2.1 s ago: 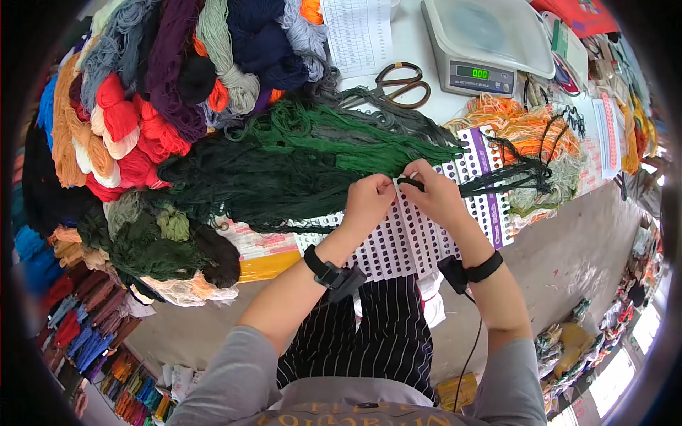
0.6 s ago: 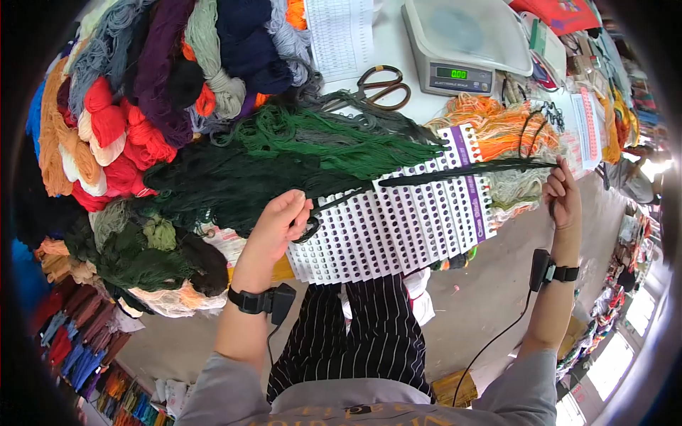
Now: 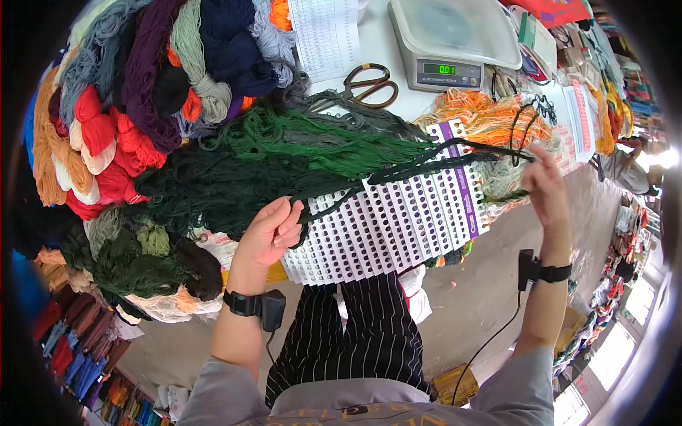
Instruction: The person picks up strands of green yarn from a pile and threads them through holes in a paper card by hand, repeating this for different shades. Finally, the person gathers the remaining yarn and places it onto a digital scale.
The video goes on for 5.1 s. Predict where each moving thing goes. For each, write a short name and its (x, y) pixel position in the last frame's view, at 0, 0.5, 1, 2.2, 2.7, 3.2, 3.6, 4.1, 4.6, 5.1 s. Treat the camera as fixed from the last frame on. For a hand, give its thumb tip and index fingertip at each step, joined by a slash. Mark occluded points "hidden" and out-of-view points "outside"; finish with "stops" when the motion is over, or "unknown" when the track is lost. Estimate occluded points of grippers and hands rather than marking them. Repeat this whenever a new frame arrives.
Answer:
dark green yarn strand: (437, 165) (406, 172) (400, 174) (370, 181) (360, 188) (327, 189) (361, 184) (357, 182) (359, 180) hidden
bunch of dark green yarn: (299, 231) (290, 222) (246, 223) (261, 220) hidden hidden hidden hidden hidden (292, 217)
white perforated paper cards: (386, 222) (380, 222) (379, 223) (370, 223) (373, 225) (371, 222) (369, 221) stops
left hand: (283, 199)/(295, 210) (282, 213)/(290, 217) (289, 224)/(297, 219) (273, 225)/(274, 179) (346, 200)/(347, 191) (171, 216)/(185, 214) (345, 189)/(344, 179) (344, 190)/(344, 178) (352, 190)/(350, 180) (246, 178)/(305, 160)
right hand: (542, 174)/(536, 147) (438, 192)/(449, 159) (438, 193)/(452, 162) (382, 185)/(387, 178) (374, 192)/(372, 176) (372, 188)/(368, 180) (387, 186)/(390, 178) (365, 193)/(372, 176) (367, 193)/(374, 176) (352, 211)/(356, 196)

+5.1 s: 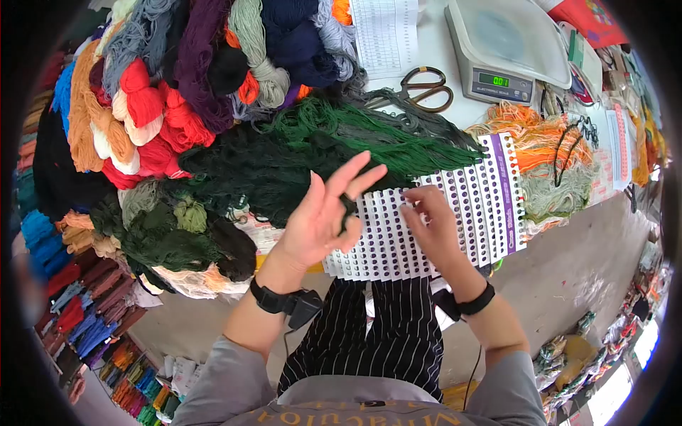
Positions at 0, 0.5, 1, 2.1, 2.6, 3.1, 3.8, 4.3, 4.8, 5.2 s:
dark green yarn strand: hidden (374, 236) (450, 207) (464, 241) (569, 194) (505, 199) (507, 198) (503, 201) (496, 197) (490, 194)
bunch of dark green yarn: (345, 211) (334, 227) (209, 228) (321, 245) (335, 217) (345, 215) (343, 214) (338, 214) stops
white perforated paper cards: (413, 226) (413, 226) (413, 226) (413, 226) (413, 226) (430, 229) stops
left hand: (305, 166)/(363, 155) (291, 182)/(362, 187) (126, 232)/(135, 225) (323, 247)/(337, 243) (316, 206)/(329, 202) (413, 190)/(421, 188) (421, 186)/(422, 183) (410, 174)/(408, 178) (426, 200)/(441, 171) (421, 189)/(420, 189)
right hand: (402, 212)/(407, 197) (394, 249)/(391, 260) (602, 218)/(595, 223) (636, 204)/(634, 212) (633, 204)/(628, 202) (442, 185)/(441, 182) (438, 185)/(441, 171) (432, 184)/(438, 173) (446, 182)/(449, 173) (430, 189)/(430, 177)

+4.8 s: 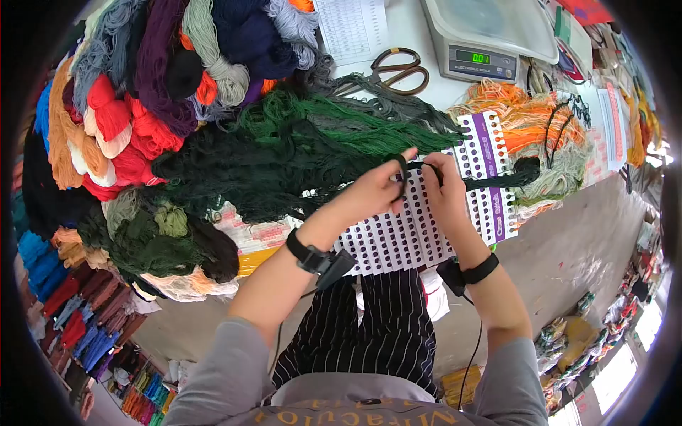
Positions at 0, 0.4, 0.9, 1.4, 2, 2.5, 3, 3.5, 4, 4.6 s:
dark green yarn strand: (480, 182) (473, 179) (390, 168) (388, 167) (398, 167) (396, 169) hidden hidden hidden hidden
dark green yarn strand: hidden hidden hidden hidden hidden hidden hidden (353, 212) (463, 194) (517, 183)
bunch of dark green yarn: (309, 204) (304, 207) hidden hidden hidden hidden hidden (327, 236) (223, 231) (316, 217)
left hand: (402, 189)/(418, 157) (392, 178)/(392, 178) (354, 169)/(349, 153) (372, 173)/(372, 156) (392, 172)/(390, 166) (383, 176)/(380, 171) (280, 148)/(283, 136) (265, 167)/(363, 168) (161, 214)/(180, 214) (392, 185)/(407, 183)
right hand: (424, 169)/(426, 159) (407, 177)/(406, 164) (425, 170)/(426, 165) (404, 179)/(412, 163) (404, 180)/(414, 164) (405, 180)/(415, 165) (407, 184)/(411, 171) (366, 218)/(362, 220) (628, 213)/(624, 192) (447, 180)/(448, 168)

